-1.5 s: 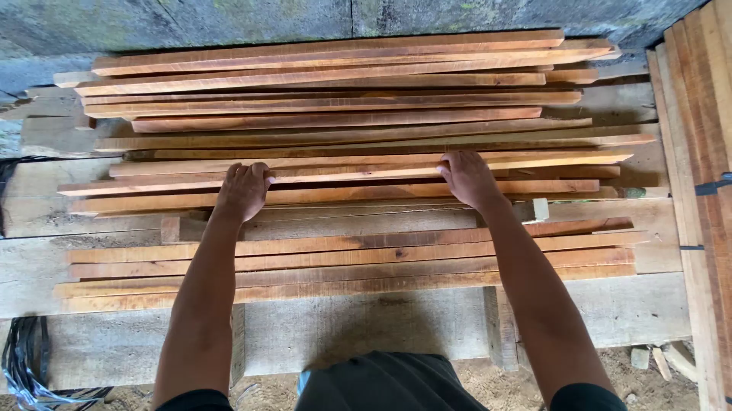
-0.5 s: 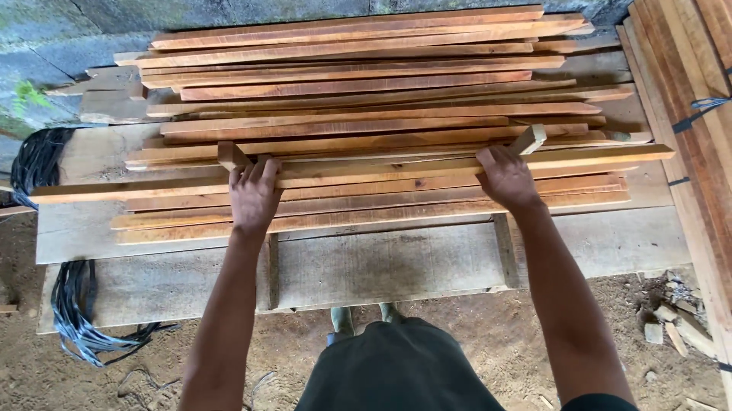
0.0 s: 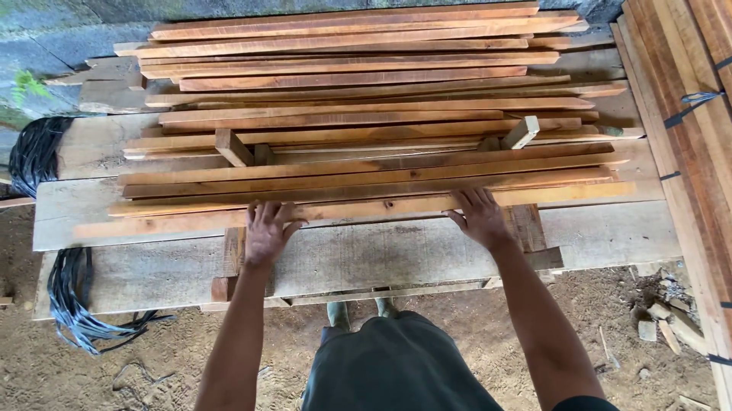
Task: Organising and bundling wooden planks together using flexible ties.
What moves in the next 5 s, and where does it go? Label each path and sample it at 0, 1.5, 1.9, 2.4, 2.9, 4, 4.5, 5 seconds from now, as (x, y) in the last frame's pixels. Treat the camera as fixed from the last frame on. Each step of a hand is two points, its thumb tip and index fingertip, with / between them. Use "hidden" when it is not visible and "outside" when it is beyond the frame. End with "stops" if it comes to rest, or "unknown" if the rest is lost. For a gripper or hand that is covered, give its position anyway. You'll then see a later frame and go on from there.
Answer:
light wooden plank with dark knot: (364, 209) (379, 198) (368, 207) (370, 203) (371, 203) (382, 207) (372, 204) (371, 202)
left hand: (304, 221)/(293, 206) (380, 211)/(374, 168) (307, 225)/(303, 171) (306, 222)/(297, 168) (309, 224)/(297, 168) (416, 217)/(417, 170) stops
right hand: (445, 210)/(450, 191) (393, 211)/(398, 162) (428, 220)/(424, 165) (428, 213)/(426, 159) (426, 214)/(433, 158) (430, 213)/(435, 160) (499, 207)/(491, 165) (532, 200)/(550, 161)

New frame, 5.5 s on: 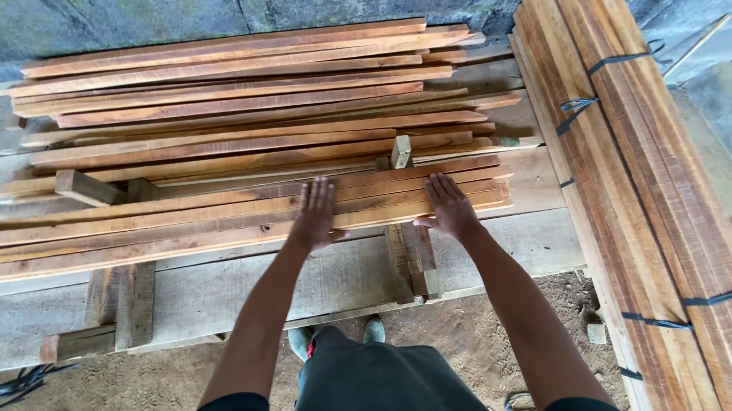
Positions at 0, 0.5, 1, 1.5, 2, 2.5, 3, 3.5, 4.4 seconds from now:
left hand: (346, 237)/(332, 186) (369, 232)/(367, 185) (368, 232)/(365, 185) (371, 235)/(367, 185) (374, 228)/(370, 178) (341, 231)/(338, 177) (256, 243)/(234, 186) (255, 243)/(231, 189) (194, 254)/(178, 203)
right hand: (415, 221)/(425, 179) (415, 221)/(426, 181) (429, 226)/(432, 164) (437, 223)/(438, 165) (399, 231)/(408, 173) (393, 220)/(399, 170) (391, 222)/(404, 168) (267, 243)/(272, 186) (265, 237)/(265, 184)

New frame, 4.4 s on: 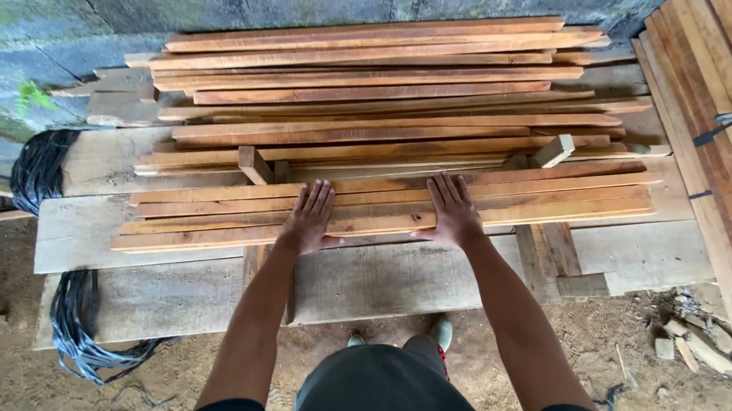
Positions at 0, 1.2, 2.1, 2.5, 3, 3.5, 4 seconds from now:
left hand: (336, 241)/(332, 192) (337, 241)/(335, 188) (217, 246)/(206, 199) (224, 248)/(203, 197) (224, 248)/(206, 198) (223, 249)/(202, 212) (156, 256)/(121, 231)
right hand: (415, 231)/(428, 179) (410, 236)/(426, 177) (319, 243)/(334, 180) (290, 241)/(295, 186) (281, 238)/(288, 184) (291, 248)/(303, 189) (297, 242)/(305, 211)

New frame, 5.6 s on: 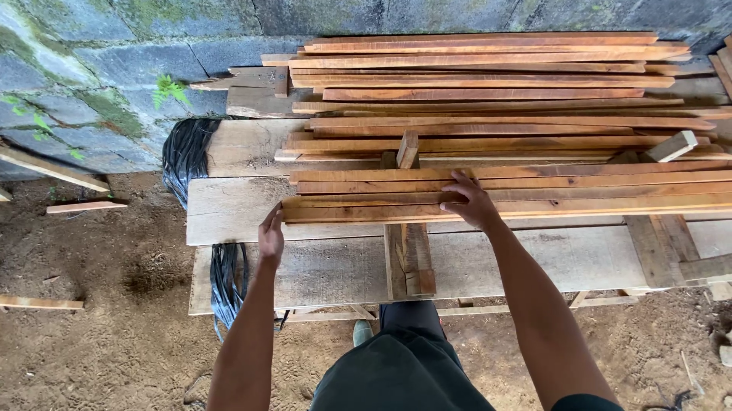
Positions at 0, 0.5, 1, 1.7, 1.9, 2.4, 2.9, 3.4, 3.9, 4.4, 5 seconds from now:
left hand: (282, 210)/(284, 200) (284, 207)/(283, 200) (284, 201)/(290, 207) (288, 198)/(293, 205) (287, 197)/(291, 203) (272, 203)/(281, 193) (277, 209)/(282, 196) (276, 192)/(287, 192) (292, 181)/(294, 189) (302, 188)/(299, 193) (297, 191)/(289, 198)
right hand: (440, 208)/(441, 189) (439, 208)/(435, 189) (453, 204)/(449, 189) (453, 204)/(453, 187) (450, 203)/(449, 186) (440, 205)/(438, 188) (440, 206)/(438, 191) (439, 195)/(443, 186) (429, 194)/(428, 177) (442, 189)/(442, 176) (441, 189)/(440, 176)

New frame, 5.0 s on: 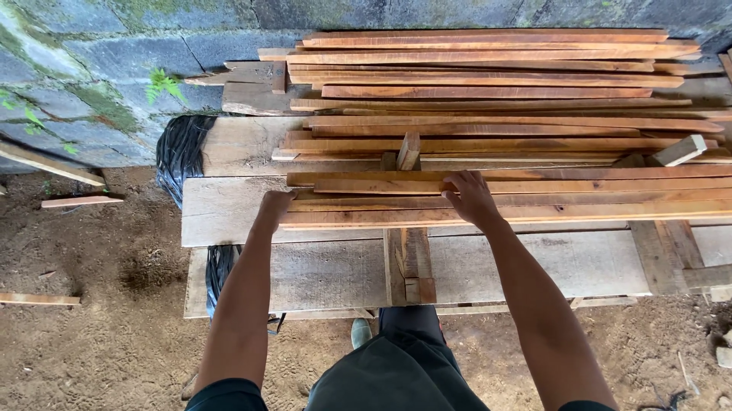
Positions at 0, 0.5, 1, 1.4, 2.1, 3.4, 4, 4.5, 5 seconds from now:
reddish-brown wooden plank: (533, 175) (533, 175) (533, 175) (533, 175) (533, 175) (550, 184) (549, 185) (543, 179) (542, 180)
left hand: (297, 195)/(289, 202) (295, 196)/(295, 206) (268, 199)/(278, 193) (279, 201)/(288, 193) (289, 203)/(291, 189) (316, 183)/(322, 190) (300, 188)/(302, 184) (273, 182)/(284, 178) (282, 190)/(291, 181)
right hand: (445, 196)/(444, 183) (433, 200)/(431, 186) (432, 200)/(432, 186) (418, 200)/(417, 187) (414, 199)/(419, 193) (462, 195)/(460, 178) (444, 195)/(440, 179) (427, 187)/(424, 175) (428, 188)/(421, 176)

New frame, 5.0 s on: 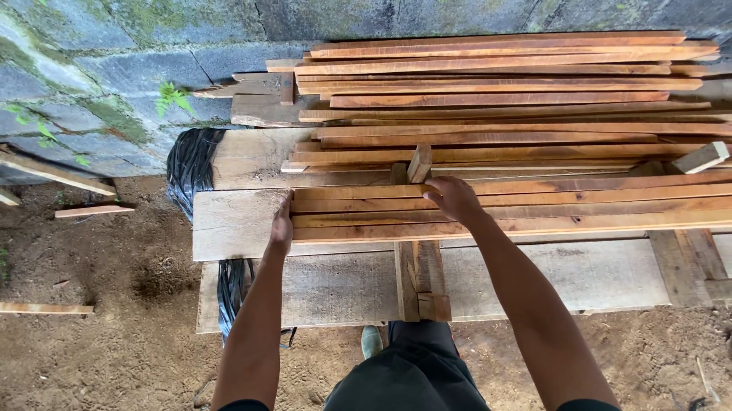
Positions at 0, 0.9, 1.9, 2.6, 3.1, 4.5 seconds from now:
light wooden plank with dark knot: (551, 224) (543, 209) (527, 209) (538, 208) (519, 205) (505, 205)
reddish-brown wooden plank: (547, 186) (533, 171) stops
left hand: (283, 200)/(293, 191) (357, 240)/(347, 187) (406, 235)/(404, 192) (398, 230)/(399, 180) (437, 224)/(428, 175) (415, 214)/(441, 170)
right hand: (430, 195)/(424, 183) (423, 229)/(431, 183) (422, 232)/(432, 180) (565, 221)/(579, 170) (555, 218)/(562, 167) (606, 194)/(606, 162)

